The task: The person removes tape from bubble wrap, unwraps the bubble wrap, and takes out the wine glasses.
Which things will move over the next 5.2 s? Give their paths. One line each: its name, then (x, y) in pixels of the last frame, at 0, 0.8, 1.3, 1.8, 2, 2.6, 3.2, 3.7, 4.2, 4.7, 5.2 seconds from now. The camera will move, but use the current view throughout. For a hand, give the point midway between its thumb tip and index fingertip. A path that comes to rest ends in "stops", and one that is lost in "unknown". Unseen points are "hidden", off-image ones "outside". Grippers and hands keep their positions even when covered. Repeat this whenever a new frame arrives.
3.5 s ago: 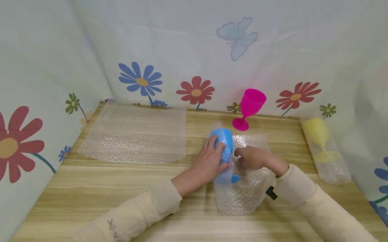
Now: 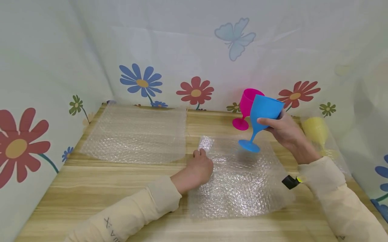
blue plastic wine glass: (263, 118) (288, 103) (282, 108) (278, 111) stops
clear bubble wrap sheet: (239, 177) (241, 176) (243, 175) (242, 176) (242, 176) (242, 176) (242, 177) (242, 177) (234, 178) (201, 148) (153, 123)
left hand: (201, 168) (200, 169) (199, 170) (199, 170) (199, 169) (200, 168) (200, 168) (199, 168) (200, 156) (172, 124) (112, 99)
right hand: (258, 111) (282, 97) (276, 104) (272, 108) stops

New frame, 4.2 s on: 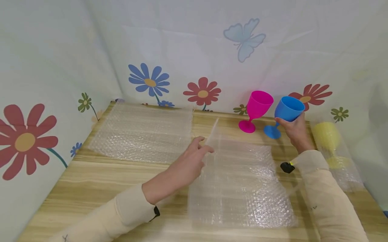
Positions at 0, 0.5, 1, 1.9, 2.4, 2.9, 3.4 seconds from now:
clear bubble wrap sheet: (239, 180) (206, 149) (159, 122) (145, 134) (147, 133) stops
left hand: (204, 157) (178, 124) (121, 97) (111, 114) (117, 121) (116, 124) (120, 126)

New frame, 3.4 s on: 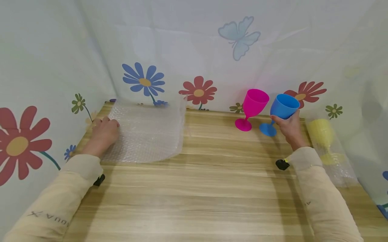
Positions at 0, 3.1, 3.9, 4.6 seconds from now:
yellow wine glass in bubble wrap: (328, 147) (308, 164) (274, 176) (257, 178)

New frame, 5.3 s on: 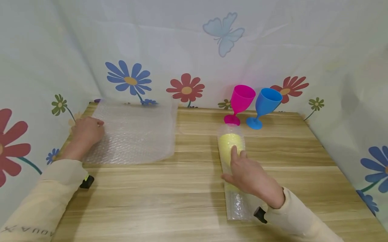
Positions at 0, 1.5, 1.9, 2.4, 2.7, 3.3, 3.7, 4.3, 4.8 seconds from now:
yellow wine glass in bubble wrap: (235, 169) (229, 169) (228, 168) (228, 168) (228, 168) (224, 168) (215, 163) stops
left hand: (100, 125) (175, 151) (198, 170) (218, 182) (220, 182) (217, 177) (211, 171) (205, 168) (206, 170)
right hand: (223, 161) (218, 165) (222, 167) (230, 167) (230, 169) (225, 170) (217, 166) (212, 164) (215, 161)

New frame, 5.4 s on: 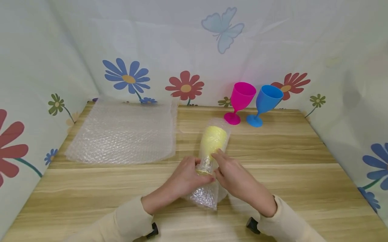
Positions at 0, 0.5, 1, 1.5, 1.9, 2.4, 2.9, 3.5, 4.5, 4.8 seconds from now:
strip of clear tape: hidden hidden hidden hidden hidden hidden (210, 155) (215, 159) (235, 162) (240, 161)
left hand: (203, 169) (203, 169) (203, 169) (204, 173) (203, 172) (202, 172) (200, 163) (198, 158) (194, 160) (194, 160)
right hand: (211, 162) (209, 162) (203, 166) (200, 167) (201, 169) (203, 165) (207, 153) (213, 152) (235, 154) (237, 156)

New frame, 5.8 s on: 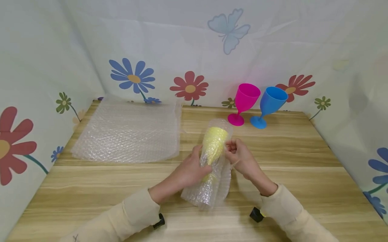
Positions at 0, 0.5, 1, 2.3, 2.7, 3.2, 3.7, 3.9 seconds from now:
yellow wine glass in bubble wrap: (210, 162) (211, 164) (212, 167) (216, 169) stops
strip of clear tape: (235, 164) (237, 169) (238, 174) hidden hidden hidden hidden hidden
left hand: (201, 155) (210, 147) (208, 144) (215, 145) stops

